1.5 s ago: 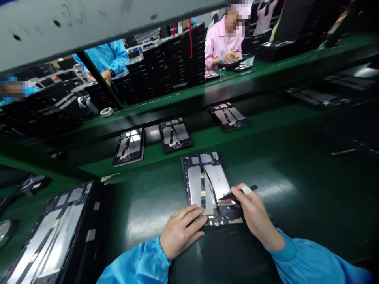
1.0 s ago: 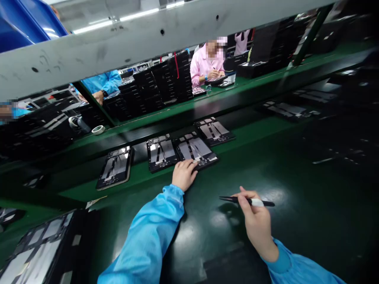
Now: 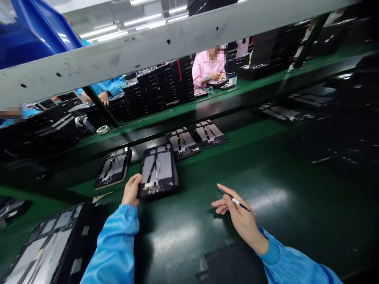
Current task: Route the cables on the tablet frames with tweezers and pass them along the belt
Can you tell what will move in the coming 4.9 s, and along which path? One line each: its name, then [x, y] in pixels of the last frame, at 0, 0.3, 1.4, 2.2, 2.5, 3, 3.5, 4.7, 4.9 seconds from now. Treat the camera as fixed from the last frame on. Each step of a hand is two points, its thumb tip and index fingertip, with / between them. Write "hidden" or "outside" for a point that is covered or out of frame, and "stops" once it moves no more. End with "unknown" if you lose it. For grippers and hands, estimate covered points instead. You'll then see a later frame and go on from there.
black tweezers with white tape: [236, 202] [223, 209] [202, 238] [198, 245] [198, 246] [198, 245] [213, 244] [213, 242] [215, 240]
open tablet frame with cables: [158, 169] [182, 196] [184, 201] [185, 202] [186, 200] [185, 198] [186, 200] [189, 201] [189, 202]
left hand: [144, 170]/[144, 173] [163, 205]/[163, 199] [184, 241]/[186, 236] [183, 247]/[186, 243] [177, 252]/[184, 242] [178, 254]/[188, 242] [179, 253]/[189, 241] [181, 263]/[189, 253] outside/[202, 279]
right hand: [224, 193]/[216, 185] [212, 212]/[211, 190] [190, 236]/[181, 229] [196, 238]/[178, 232] [198, 238]/[178, 231] [195, 236]/[178, 226] [199, 242]/[195, 240] [198, 245]/[198, 245] [202, 247]/[206, 253]

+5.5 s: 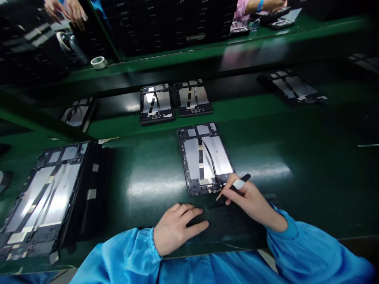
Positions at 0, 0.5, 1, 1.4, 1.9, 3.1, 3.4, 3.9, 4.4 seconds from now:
black tweezers with white tape: [235, 187] [209, 169] [209, 169] [215, 168] [226, 176] [226, 176] [229, 175] [227, 180] [251, 172]
open tablet frame with cables: [205, 159] [204, 159] [204, 158] [203, 158] [204, 157] [205, 157] [204, 157] [205, 157] [210, 116]
left hand: [197, 222]/[207, 219] [188, 202]/[194, 197] [188, 201]/[194, 196] [187, 202]/[196, 194] [188, 201]/[197, 194] [191, 200]/[201, 192] [195, 198]/[206, 191] [192, 199]/[200, 192] [204, 141]/[209, 134]
right hand: [217, 190]/[222, 195] [196, 176]/[202, 178] [196, 176]/[202, 178] [203, 173]/[208, 177] [212, 176]/[216, 181] [214, 178]/[217, 183] [215, 176]/[220, 182] [214, 181]/[215, 184] [237, 168]/[238, 170]

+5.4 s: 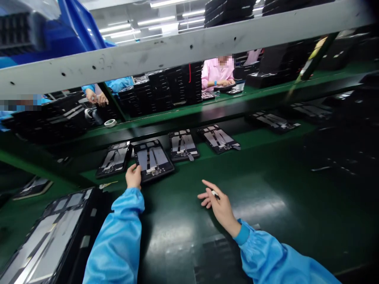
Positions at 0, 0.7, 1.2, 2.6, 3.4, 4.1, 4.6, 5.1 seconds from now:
black tweezers with white tape: [214, 193] [215, 197] [217, 198] [197, 232] [213, 226] [217, 228] [208, 239] [213, 248]
open tablet frame with cables: [153, 160] [184, 206] [184, 200] [187, 195] [187, 195] [190, 196] stops
left hand: [141, 163]/[138, 164] [179, 240]/[174, 210] [182, 232]/[179, 216] [178, 244]/[184, 234] [180, 245]/[187, 233] [178, 246]/[187, 234] [178, 248]/[186, 238] [192, 280]/[203, 275]
right hand: [207, 189]/[201, 181] [210, 211]/[207, 185] [208, 198]/[207, 189] [196, 230]/[181, 222] [200, 225]/[190, 218] [206, 226]/[203, 229] [197, 240]/[192, 239] [201, 254]/[205, 258]

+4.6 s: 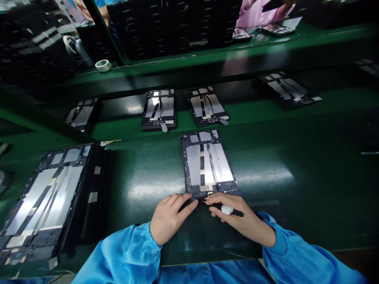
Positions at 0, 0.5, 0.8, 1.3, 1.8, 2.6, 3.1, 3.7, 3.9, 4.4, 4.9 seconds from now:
black tweezers with white tape: [225, 209] [226, 215] [235, 200] [212, 175] [211, 176] [226, 178] [225, 182] [226, 181] [227, 181] [261, 166] [239, 164]
open tablet frame with cables: [208, 165] [208, 165] [208, 165] [206, 164] [206, 163] [206, 163] [207, 163] [208, 162] [208, 162] [227, 144] [202, 96]
open tablet frame with cables: [206, 106] [206, 106] [206, 106] [206, 106] [206, 106] [206, 106] [206, 106] [206, 106] [206, 106] [206, 106] [166, 105]
left hand: [188, 210]/[197, 203] [201, 236]/[213, 233] [202, 235]/[212, 232] [191, 208]/[196, 203] unknown
right hand: [212, 208]/[206, 206] [213, 218]/[217, 221] [217, 201]/[222, 207] [200, 182]/[205, 184] [199, 182]/[203, 184] [211, 181]/[216, 185] [213, 183]/[217, 188] [213, 183]/[218, 187] [215, 181]/[220, 186] [255, 159]/[250, 165] [229, 160]/[222, 160]

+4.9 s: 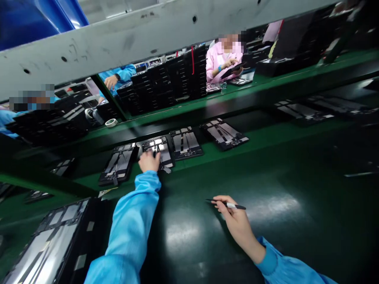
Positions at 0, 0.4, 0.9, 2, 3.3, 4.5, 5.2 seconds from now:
black tweezers with white tape: [227, 204] [228, 203] [228, 211] [207, 249] [222, 248] [216, 260] [224, 274]
open tablet frame with cables: [157, 154] [154, 157] hidden [184, 209] [185, 206] [189, 205] [191, 205]
left hand: [161, 154]/[157, 152] [144, 158]/[140, 159] unknown
right hand: [217, 201]/[212, 201] [219, 198]/[212, 194] [219, 207]/[215, 191] [197, 245]/[187, 239] [207, 244]/[193, 231] [204, 260]/[196, 257] [211, 279]/[216, 282]

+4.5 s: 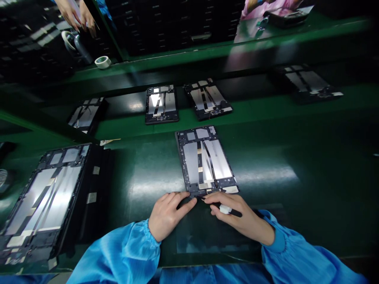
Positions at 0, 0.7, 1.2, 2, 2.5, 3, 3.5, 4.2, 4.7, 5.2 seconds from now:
black tweezers with white tape: [224, 208] [227, 217] [229, 184] [209, 173] [211, 172] [224, 178] [224, 178] [242, 170] [263, 166] [241, 161]
open tablet frame with cables: [204, 161] [205, 162] [205, 162] [202, 161] [202, 161] [202, 161] [202, 160] [203, 161] [220, 122] [197, 97]
open tablet frame with cables: [207, 99] [207, 99] [207, 99] [207, 99] [207, 99] [207, 99] [207, 99] [207, 99] [207, 99] [160, 100]
left hand: [186, 204]/[195, 198] [199, 236]/[211, 236] [196, 225]/[206, 222] [189, 205]/[194, 200] [187, 206]/[197, 199] [187, 204]/[197, 198] [187, 204]/[199, 196] [191, 202]/[197, 194] [210, 145]/[215, 139] [149, 107]/[144, 106]
right hand: [211, 207]/[203, 204] [214, 219]/[217, 222] [213, 189]/[219, 193] [197, 181]/[203, 181] [199, 179]/[206, 181] [212, 181]/[216, 184] [211, 181]/[217, 185] [227, 166]/[229, 174] [253, 159]/[245, 158] [232, 156]/[224, 154]

